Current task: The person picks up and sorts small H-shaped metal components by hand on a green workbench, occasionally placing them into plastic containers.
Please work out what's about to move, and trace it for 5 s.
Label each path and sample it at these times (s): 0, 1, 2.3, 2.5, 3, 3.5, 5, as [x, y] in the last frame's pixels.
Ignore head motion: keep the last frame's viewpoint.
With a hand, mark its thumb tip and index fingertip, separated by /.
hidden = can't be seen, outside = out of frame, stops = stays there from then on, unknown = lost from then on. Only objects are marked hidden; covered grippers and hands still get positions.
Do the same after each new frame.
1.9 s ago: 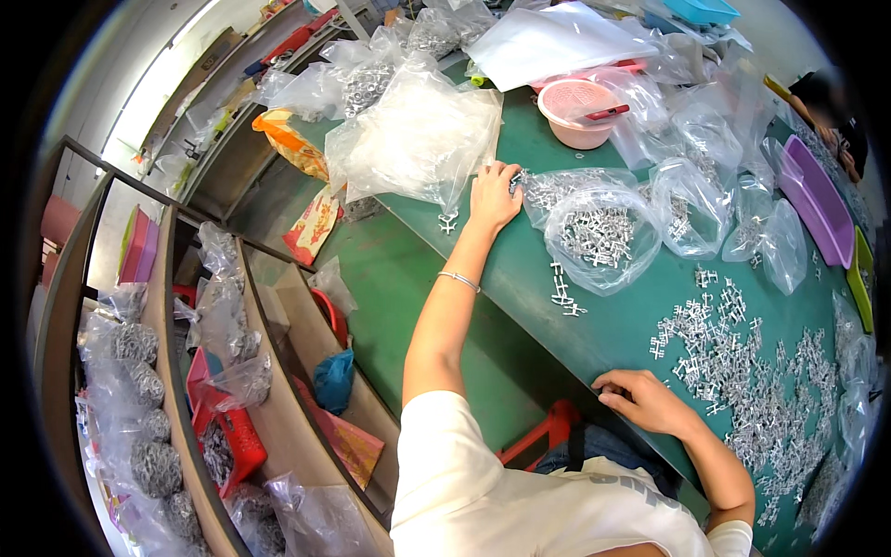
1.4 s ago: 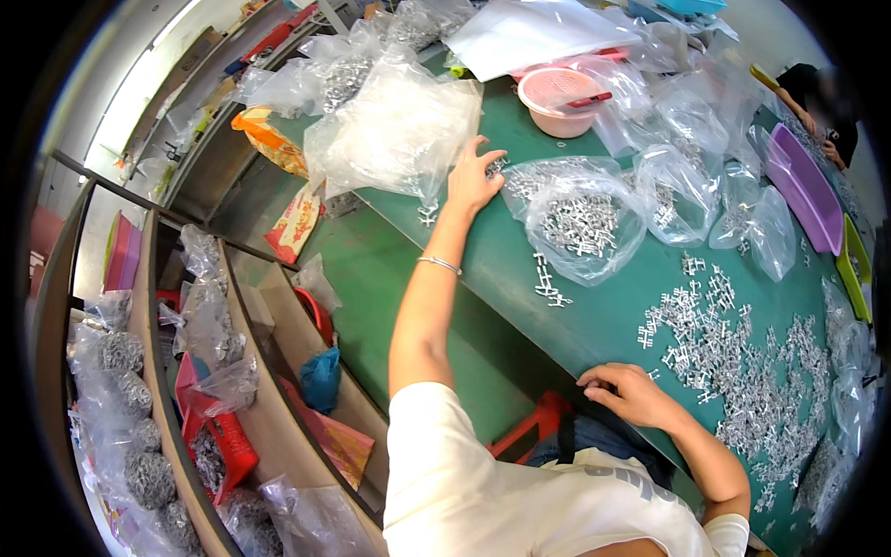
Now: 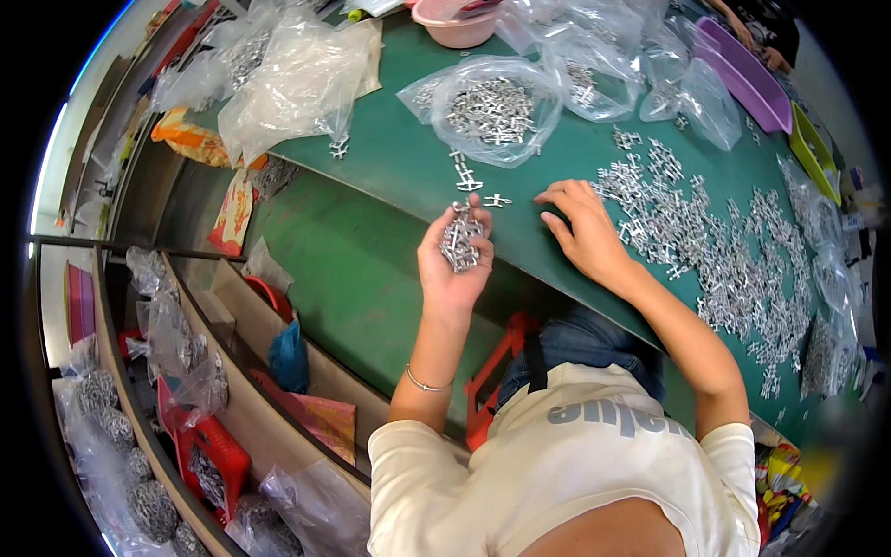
handful of H-shaped metal components: [462, 240] [593, 236] hidden hidden hidden hidden hidden
left hand: [448, 211]/[463, 195] [580, 219]/[600, 197] [564, 154]/[563, 145] [558, 157]/[559, 147] [547, 153]/[551, 145] [555, 138]/[559, 130] [615, 218]/[628, 195]
right hand: [547, 217]/[546, 201] [605, 212]/[583, 190] [634, 232]/[642, 213] [645, 184]/[654, 168] [629, 210]/[634, 189] [631, 202]/[646, 177] [632, 249]/[646, 241]

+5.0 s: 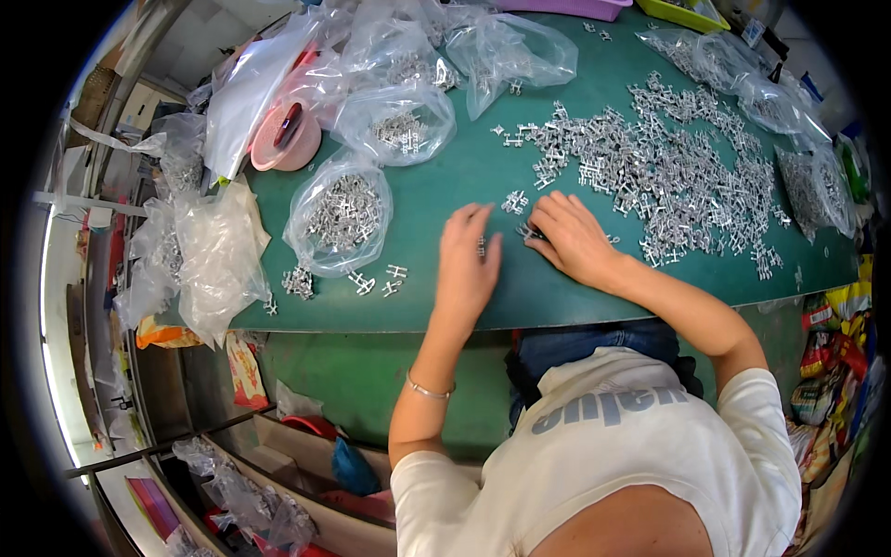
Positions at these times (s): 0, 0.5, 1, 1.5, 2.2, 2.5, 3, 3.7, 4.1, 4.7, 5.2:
small cluster of H-shaped metal components: [480, 248] [480, 248] [480, 248] [480, 248] [480, 248] [476, 240] [500, 241] [500, 241] [477, 257] [464, 256] [452, 255]
small cluster of H-shaped metal components: [515, 202] [515, 202] [515, 202] [515, 202] [515, 202] [515, 202] [515, 202] [492, 231] [482, 235] [467, 235] [464, 233]
left hand: [493, 236]/[490, 208] [536, 234]/[548, 209] [517, 240]/[535, 227] [477, 262]/[499, 234] [476, 261]/[458, 247] [484, 250]/[468, 234] [496, 224]/[485, 202] [499, 258]/[492, 241] [489, 253]/[476, 232] [478, 237]/[469, 222] [563, 246]/[560, 246]
right hand: [532, 246]/[540, 230] [586, 232]/[581, 217] [562, 185]/[560, 175] [546, 217]/[541, 218] [568, 207]/[564, 193] [553, 202]/[551, 189] [572, 248]/[566, 223] [547, 177]/[544, 152] [555, 178]/[548, 155] [569, 180]/[566, 167] [594, 218]/[584, 194]

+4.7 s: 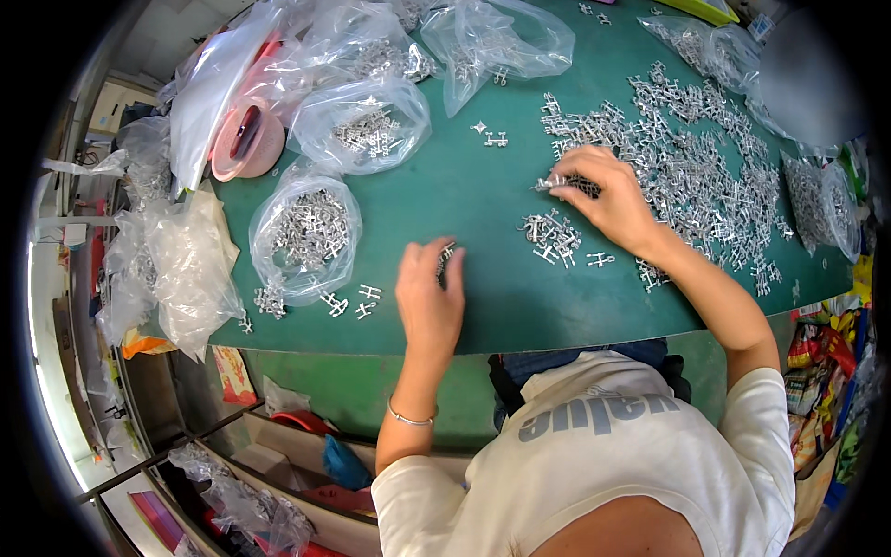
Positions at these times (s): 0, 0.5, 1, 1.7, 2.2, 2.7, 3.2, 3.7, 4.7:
tangled clump of metal components: hidden [564, 254] [572, 270] [572, 282] [568, 283] [563, 294] [572, 289] [573, 287] [580, 301]
left hand: [458, 253]/[448, 237] [554, 267]/[550, 265] [562, 286]/[555, 275] [558, 290]/[551, 288] [556, 297]/[551, 288] [562, 309]/[555, 306] [560, 301]/[555, 295] [562, 306]/[559, 297] [556, 312]/[556, 303]
right hand: [562, 189]/[560, 175] [590, 238]/[581, 212] [578, 252]/[576, 250] [584, 265]/[581, 263] [583, 275]/[582, 270] [587, 292]/[585, 287] [587, 279]/[583, 277] [587, 285]/[571, 282] [598, 308]/[585, 288]

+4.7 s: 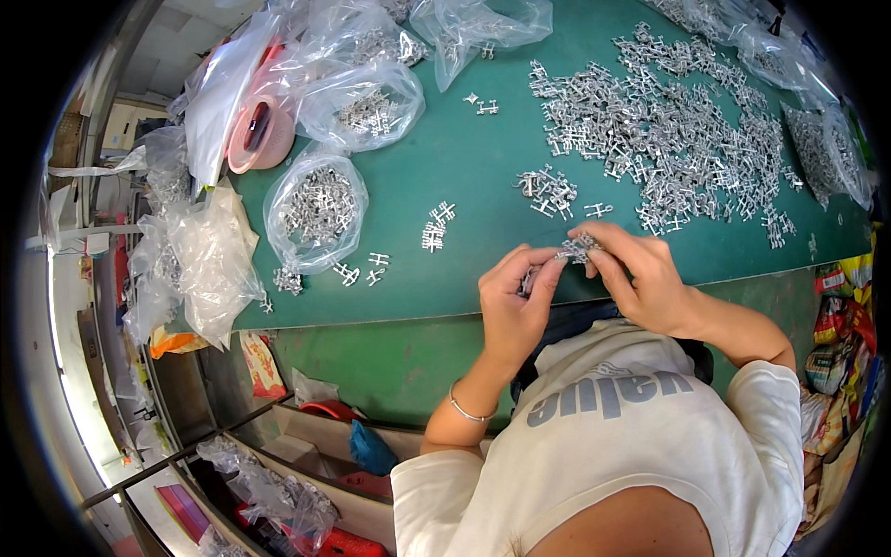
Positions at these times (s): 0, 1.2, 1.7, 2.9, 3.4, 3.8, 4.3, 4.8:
tangled clump of metal components: [578, 248] [572, 263] [577, 256] [588, 242] [639, 258] [651, 265] [625, 264] [563, 235]
left hand: [555, 261]/[554, 252] [553, 276]/[561, 275] [555, 275]/[572, 280] [582, 254]/[584, 256] [615, 264]/[613, 259] [632, 269]/[643, 272] [605, 268]/[615, 269] [550, 233]/[542, 237]
right hand: [595, 252]/[579, 232] [588, 281]/[558, 247] [587, 254]/[581, 267] [617, 243]/[625, 258] [659, 264]/[667, 278] [660, 271]/[672, 269] [639, 259]/[638, 240] [578, 221]/[583, 253]

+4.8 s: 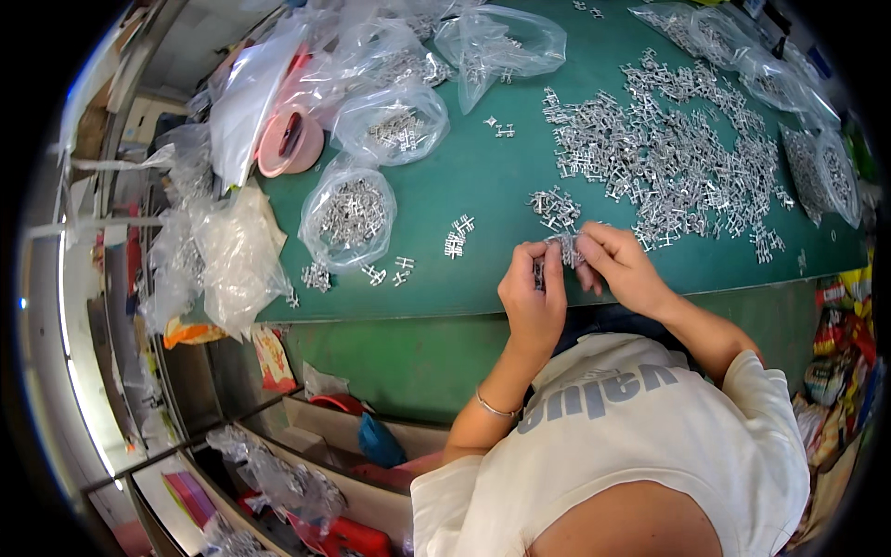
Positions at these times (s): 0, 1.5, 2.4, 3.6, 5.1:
small bunch of H-shaped metal components: hidden [495, 231] [532, 231] [541, 228] hidden
left hand: [554, 248]/[548, 250] [508, 207]/[508, 213] [509, 205]/[537, 195] [551, 229]/[551, 209] [540, 221]/[529, 199]
right hand: [579, 238]/[582, 264] [541, 170]/[549, 165] [557, 159]/[557, 121] [571, 216]/[576, 214] [622, 200]/[621, 177]

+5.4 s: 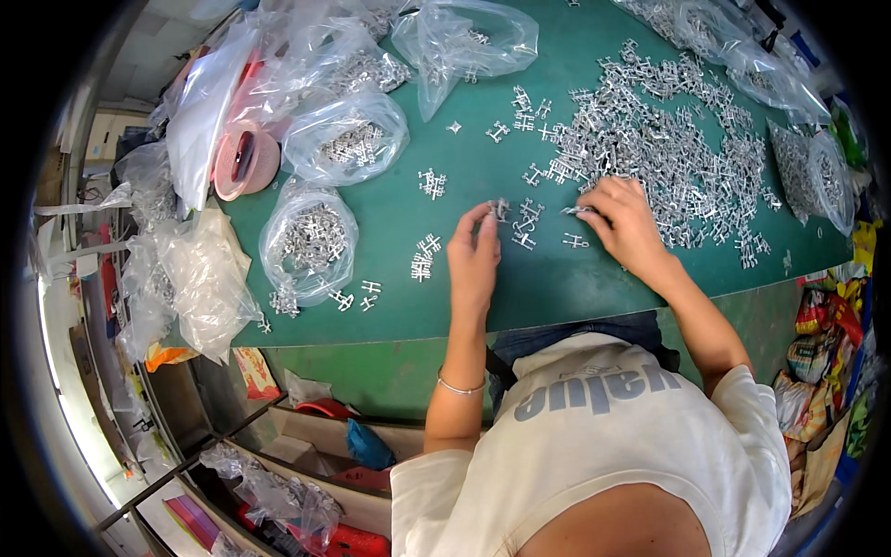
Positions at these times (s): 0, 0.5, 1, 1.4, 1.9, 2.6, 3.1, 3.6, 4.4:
small bunch of H-shaped metal components: hidden hidden [523, 304] [401, 347] [376, 332] [427, 323] [436, 259] [460, 242] [460, 243]
left hand: [492, 220]/[488, 208] [474, 242]/[473, 224] [516, 276]/[530, 275] [381, 337]/[368, 321] [339, 329]/[348, 299] [405, 292]/[440, 304] [449, 250]/[443, 221] [473, 241]/[463, 213] [417, 225]/[442, 190]
right hand: [584, 215]/[586, 206] [577, 251]/[581, 237] [546, 219]/[540, 213] [455, 281]/[454, 284] [417, 314]/[387, 284] [423, 297]/[387, 283] [457, 241]/[449, 224] [488, 224]/[482, 215] [676, 85]/[669, 75]

